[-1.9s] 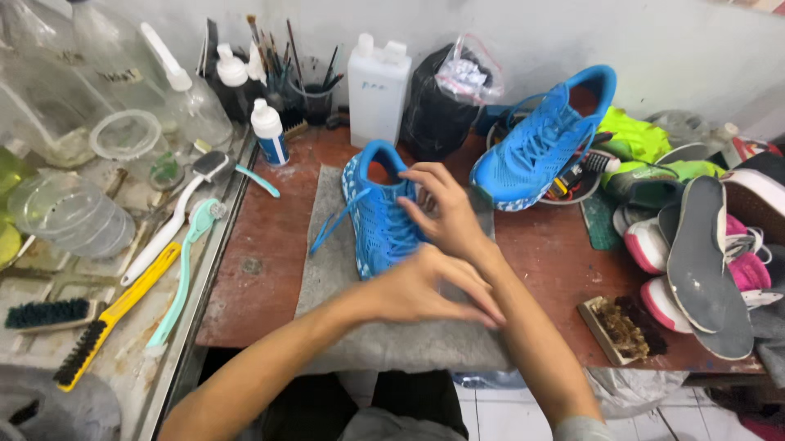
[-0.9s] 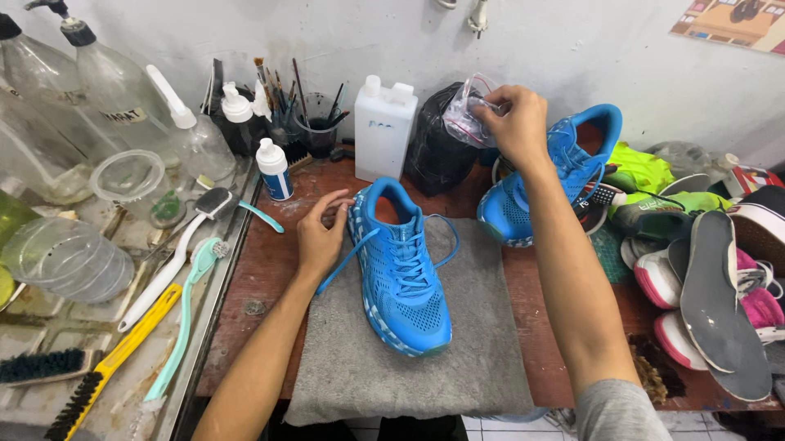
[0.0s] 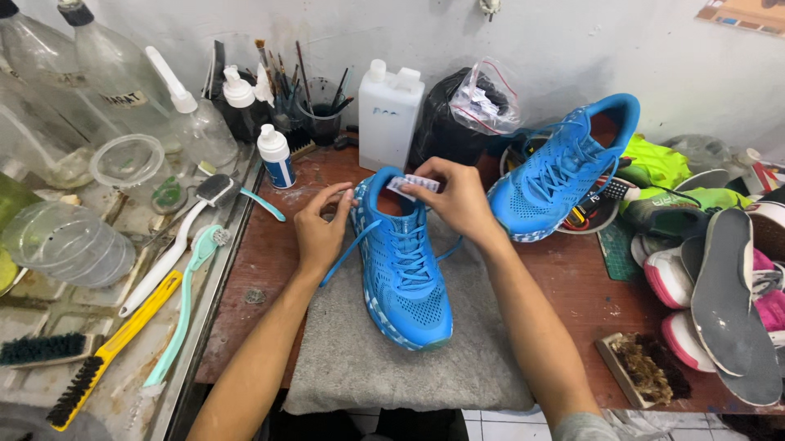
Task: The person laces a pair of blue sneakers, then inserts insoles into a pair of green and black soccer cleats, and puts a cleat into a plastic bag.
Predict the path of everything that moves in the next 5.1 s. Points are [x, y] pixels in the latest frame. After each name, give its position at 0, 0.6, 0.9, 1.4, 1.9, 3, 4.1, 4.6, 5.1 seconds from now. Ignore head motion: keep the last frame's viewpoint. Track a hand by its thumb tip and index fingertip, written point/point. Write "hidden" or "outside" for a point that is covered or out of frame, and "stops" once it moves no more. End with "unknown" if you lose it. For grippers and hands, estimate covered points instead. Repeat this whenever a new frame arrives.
blue sneaker: [401, 263] [401, 263] [401, 263] [401, 263] [401, 263] [363, 302] [368, 297] stops
small white sachet: [402, 187] [394, 189] [390, 195] [388, 217] stops
small white sachet: [424, 184] [418, 185] [427, 180] [537, 117] [635, 124] [500, 221] hidden [469, 243] [469, 243]
left hand: [350, 193]/[353, 184] [380, 180]/[382, 176] [378, 187]/[381, 181] [367, 184]/[366, 164] [513, 200]/[514, 157] [410, 243]/[407, 235] [355, 201]/[354, 189] [354, 202]/[362, 192] [354, 203]/[363, 196]
right hand: [403, 190]/[413, 179] [391, 190]/[402, 188] [400, 176]/[409, 181] [547, 119]/[538, 117] [635, 124]/[627, 118] [504, 217]/[494, 214] [515, 215]/[489, 227] [512, 220]/[493, 255] [498, 222]/[480, 256]

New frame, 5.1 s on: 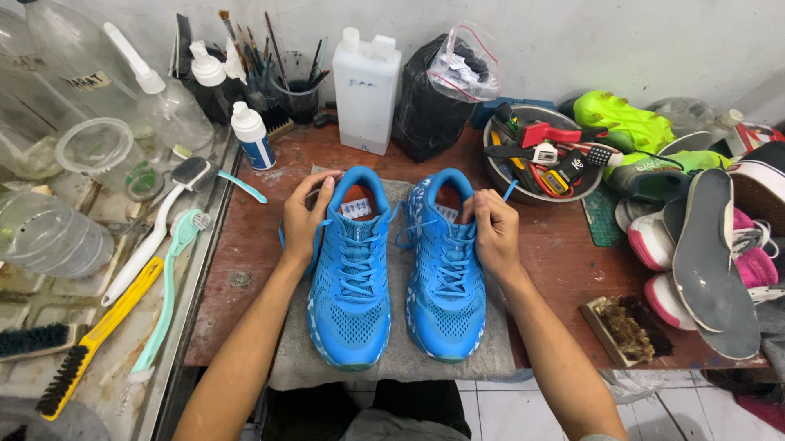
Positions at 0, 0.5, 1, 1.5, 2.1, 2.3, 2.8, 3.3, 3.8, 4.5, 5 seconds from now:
left hand: [331, 178]/[341, 171] [329, 181]/[338, 173] [359, 228]/[369, 209] [360, 229]/[370, 207] [364, 224]/[375, 211] [368, 228]/[376, 216] [366, 236]/[373, 228] [377, 231]/[376, 225] [384, 233]/[376, 228] [374, 230]/[373, 226] [370, 227]/[359, 225]
right hand: [477, 190]/[461, 225] [473, 194]/[458, 219] [384, 243]/[383, 239] [370, 240]/[368, 237] [377, 240]/[373, 237] [378, 248]/[381, 245] [379, 243]/[378, 239] [386, 246]/[387, 244] [385, 249]/[382, 247] [384, 248]/[377, 240] [378, 247]/[373, 237]

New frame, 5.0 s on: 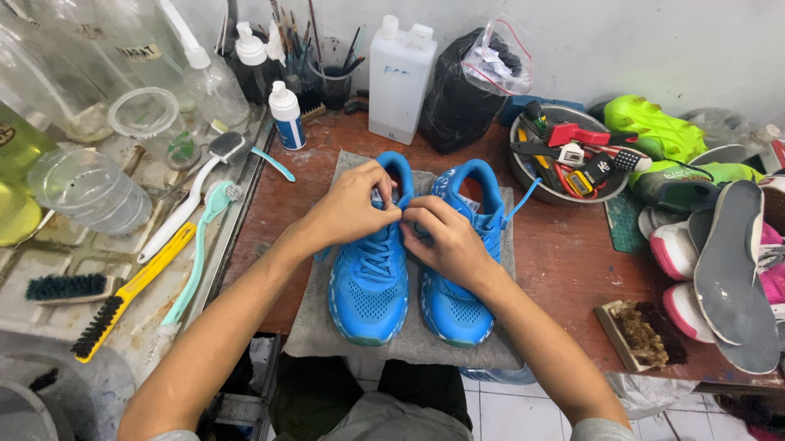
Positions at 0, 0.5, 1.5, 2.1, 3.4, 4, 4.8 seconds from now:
blue sneaker: [370, 260] [369, 260] [369, 263] [368, 264] [369, 260] [372, 260] [386, 242]
left hand: [395, 208]/[384, 205] [394, 211]/[381, 203] [391, 222]/[393, 221] [401, 217]/[405, 210] [394, 203]/[405, 194] [391, 209]/[406, 190] [394, 195]/[412, 177]
right hand: [402, 226]/[399, 215] [401, 226]/[396, 218] [401, 225]/[401, 223] [412, 223]/[410, 219] [409, 225]/[410, 214] [420, 216]/[419, 207] [514, 166]/[524, 138]

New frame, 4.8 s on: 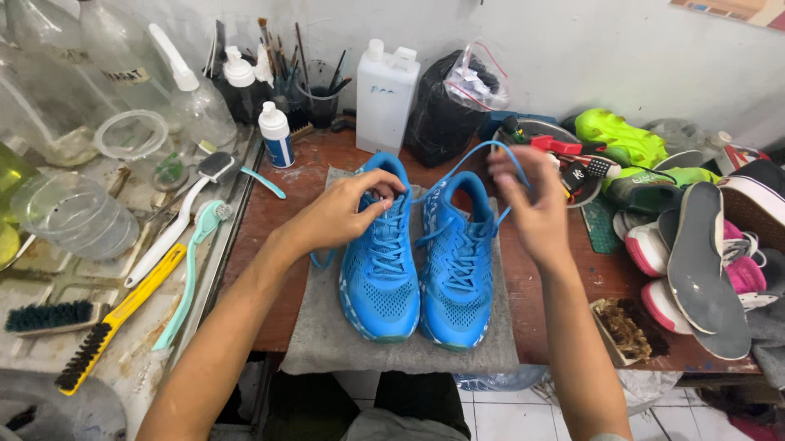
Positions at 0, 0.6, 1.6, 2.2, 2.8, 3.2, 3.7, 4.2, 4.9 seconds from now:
blue sneaker: [380, 254] [379, 257] [383, 259] [381, 259] [475, 208] [537, 152] stops
blue sneaker: [457, 263] [457, 263] [457, 263] [467, 267] [552, 225] [601, 162] stops
left hand: [388, 207]/[404, 190] [382, 199]/[395, 197] [471, 221]/[467, 218] [408, 212]/[407, 192] [513, 182]/[509, 164] [581, 121]/[577, 106] [524, 212]/[539, 178] [489, 271]/[482, 269] [502, 272]/[500, 272]
right hand: [500, 176]/[507, 150] [461, 223]/[458, 211] [488, 212]/[479, 195] [456, 247]/[465, 216] [554, 196]/[582, 188] [601, 133]/[634, 102] [576, 211]/[577, 212] [483, 267]/[485, 264] [521, 282]/[517, 281]

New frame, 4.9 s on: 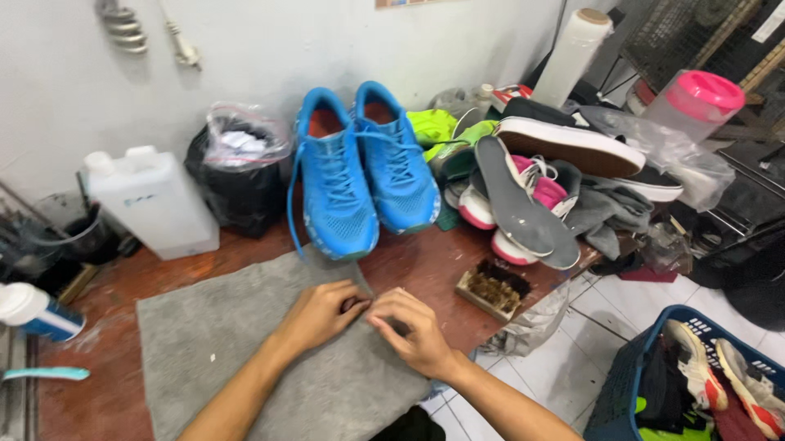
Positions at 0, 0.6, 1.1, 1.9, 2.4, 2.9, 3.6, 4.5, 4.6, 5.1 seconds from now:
dark gray insole: [509, 194] [501, 180] [500, 181] [459, 247] stops
green and black soccer cleat: [459, 152] [459, 152] [459, 152] [459, 152] [447, 155] [452, 155] [457, 135] [432, 270] [434, 288] [412, 286]
green and black soccer cleat: [430, 126] [430, 126] [430, 126] [430, 126] [430, 126] [430, 126] [430, 126] [430, 126] [430, 126] [410, 127]
left hand: [367, 305]/[366, 306] [371, 302]/[368, 304] [368, 305]/[370, 299] [369, 301]/[368, 301] [369, 300]/[368, 299] [366, 298]/[368, 297] [365, 299]/[366, 299] [453, 309]/[444, 280] [445, 314]/[443, 287] [415, 306]/[407, 272]
right hand: [371, 320]/[369, 319] [495, 225]/[519, 194] [508, 232]/[519, 193] [490, 179]/[501, 157] [454, 163]/[430, 147] [468, 142]/[443, 131] [477, 127]/[447, 117] [451, 236]/[425, 232] [471, 270]/[412, 216] [419, 161]/[410, 110]

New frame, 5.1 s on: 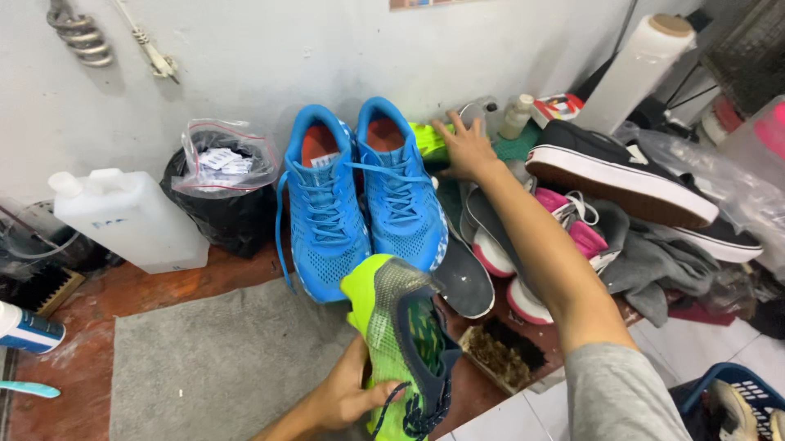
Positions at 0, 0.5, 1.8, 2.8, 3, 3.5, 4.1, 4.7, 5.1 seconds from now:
blue sneaker: [400, 186] [400, 186] [400, 186] [457, 215] [410, 189] [399, 187] stops
green and black soccer cleat: [400, 345] [397, 342] [177, 440] [146, 429] stops
green and black soccer cleat: [430, 140] [478, 101] [296, 388] [233, 392] [233, 392] [233, 392] [233, 392] [233, 392] [216, 388]
light gray insole with white underside: [476, 114] [541, 78] outside outside [376, 440] [380, 437] [379, 423] [239, 408] outside
light gray insole with white underside: hidden hidden hidden hidden hidden hidden [484, 134] [371, 415] [348, 417]
left hand: [395, 379]/[397, 325] [394, 367]/[394, 309] [139, 435]/[176, 399] outside outside/[359, 424] outside/[345, 407] outside/[360, 403] outside/[221, 405] outside
right hand: [437, 179]/[432, 120] [485, 128]/[503, 82] [329, 388]/[302, 352] [459, 179]/[467, 147] [397, 184]/[391, 123] [483, 183]/[467, 178] [501, 130]/[483, 126] [393, 365]/[371, 348] [278, 404]/[212, 430]

